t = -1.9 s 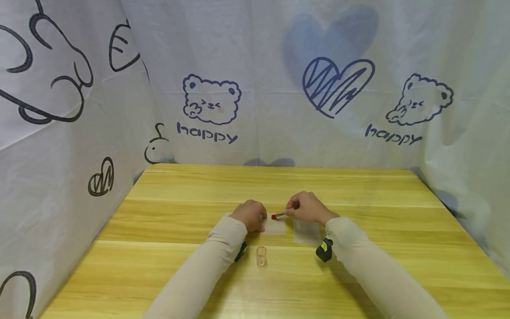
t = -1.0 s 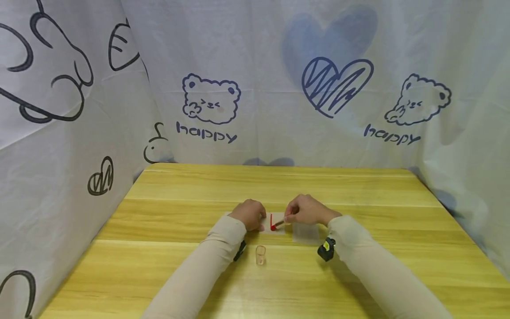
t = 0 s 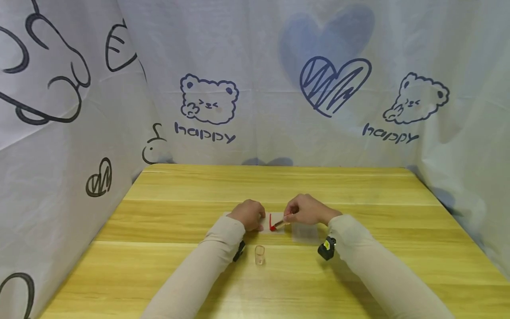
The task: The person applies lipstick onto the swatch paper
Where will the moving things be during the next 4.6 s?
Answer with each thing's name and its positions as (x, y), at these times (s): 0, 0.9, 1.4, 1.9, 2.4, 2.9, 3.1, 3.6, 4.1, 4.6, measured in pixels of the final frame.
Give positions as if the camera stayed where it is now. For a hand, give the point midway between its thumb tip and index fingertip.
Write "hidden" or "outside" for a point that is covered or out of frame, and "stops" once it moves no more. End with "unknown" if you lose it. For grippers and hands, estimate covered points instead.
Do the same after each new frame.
red lipstick in silver tube: (280, 223) (288, 218) (296, 212) (305, 211) (306, 210) (307, 210) (307, 211) (307, 212) (308, 213) (308, 217)
left hand: (263, 219) (268, 218) (279, 221) (288, 228) stops
right hand: (282, 217) (289, 212) (296, 208) (305, 206) (307, 205) (308, 205) (307, 206) (307, 207) (308, 208) (309, 211)

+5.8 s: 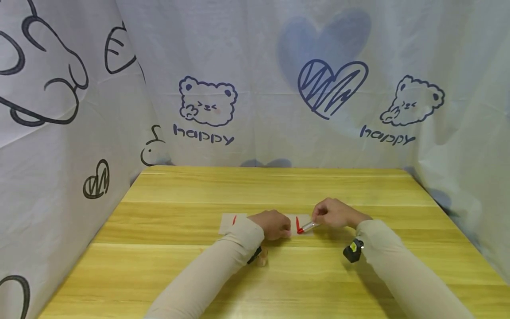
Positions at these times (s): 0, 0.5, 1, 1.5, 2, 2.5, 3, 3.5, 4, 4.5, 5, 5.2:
red lipstick in silver tube: (308, 226) (308, 224) (305, 213) (294, 204) (283, 205) (276, 207) (276, 208) (272, 208) (270, 210) (271, 212) (273, 212) (277, 212)
left hand: (286, 232) (287, 232) (286, 225) (280, 216) (275, 208) (271, 203) (272, 198) (266, 201) (261, 204) (261, 204) (264, 206) (265, 207)
right hand: (308, 217) (310, 215) (308, 207) (297, 201) (284, 202) (276, 206) (275, 205) (271, 204) (268, 209) (268, 211) (270, 212) (274, 213)

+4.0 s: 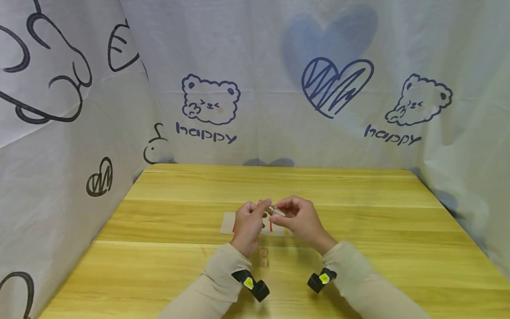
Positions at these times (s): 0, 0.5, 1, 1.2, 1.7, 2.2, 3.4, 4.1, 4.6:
red lipstick in silver tube: (273, 210) (273, 212) (275, 212) (279, 212) (283, 217) (284, 219) (286, 220) (278, 227) (278, 229)
clear lipstick cap: (264, 257) (264, 257) (264, 257) (264, 257) (264, 257) (263, 257) (258, 231) (263, 228) (268, 229)
left hand: (263, 204) (263, 204) (267, 206) (267, 207) (257, 236) (265, 253) (260, 231) (264, 225) (267, 225)
right hand: (270, 209) (270, 212) (272, 212) (276, 213) (282, 217) (283, 220) (283, 220) (276, 225) (276, 226)

